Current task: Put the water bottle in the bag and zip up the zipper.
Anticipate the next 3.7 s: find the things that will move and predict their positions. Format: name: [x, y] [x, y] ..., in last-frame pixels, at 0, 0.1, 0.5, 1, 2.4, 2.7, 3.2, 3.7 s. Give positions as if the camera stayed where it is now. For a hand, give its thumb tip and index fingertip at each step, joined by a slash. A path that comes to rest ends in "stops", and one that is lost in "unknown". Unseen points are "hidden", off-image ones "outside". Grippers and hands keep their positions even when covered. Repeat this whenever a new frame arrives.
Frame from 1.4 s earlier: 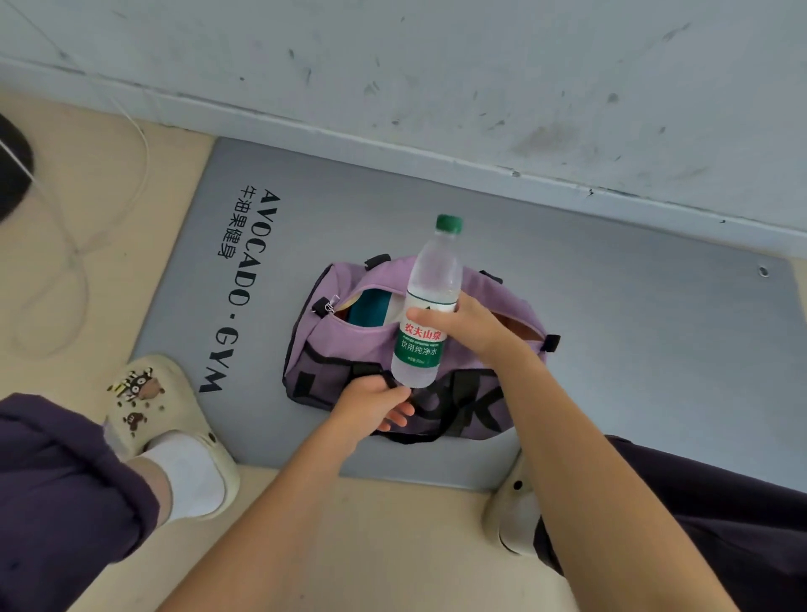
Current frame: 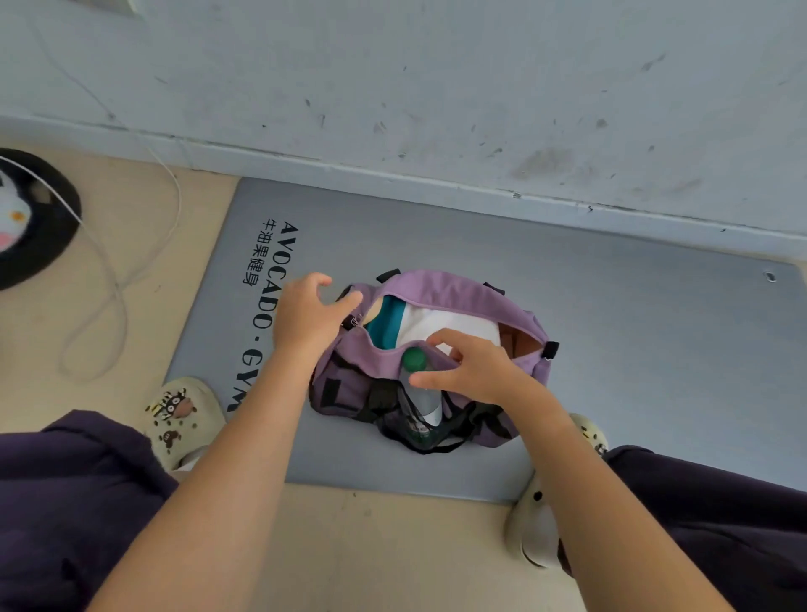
clear water bottle with green cap: [422, 397] [422, 397] [422, 397] [422, 397] [422, 397] [422, 397] [422, 397] [402, 323]
purple duffel bag: [429, 360] [426, 358] [418, 358] [408, 353] [426, 358] [428, 359] [432, 358] [418, 305]
left hand: [356, 292]/[332, 285] [379, 322]/[357, 318] [352, 324]/[350, 326] [314, 302]/[311, 305] [428, 327]/[421, 316] [421, 322]/[416, 316] [413, 319]/[401, 327] [410, 264]/[394, 271]
right hand: [411, 377]/[424, 348] [402, 370]/[414, 343] [384, 351]/[409, 347] [308, 298]/[320, 291] [457, 314]/[465, 323] [571, 340]/[574, 348] [554, 325]/[558, 333] [550, 277]/[552, 283]

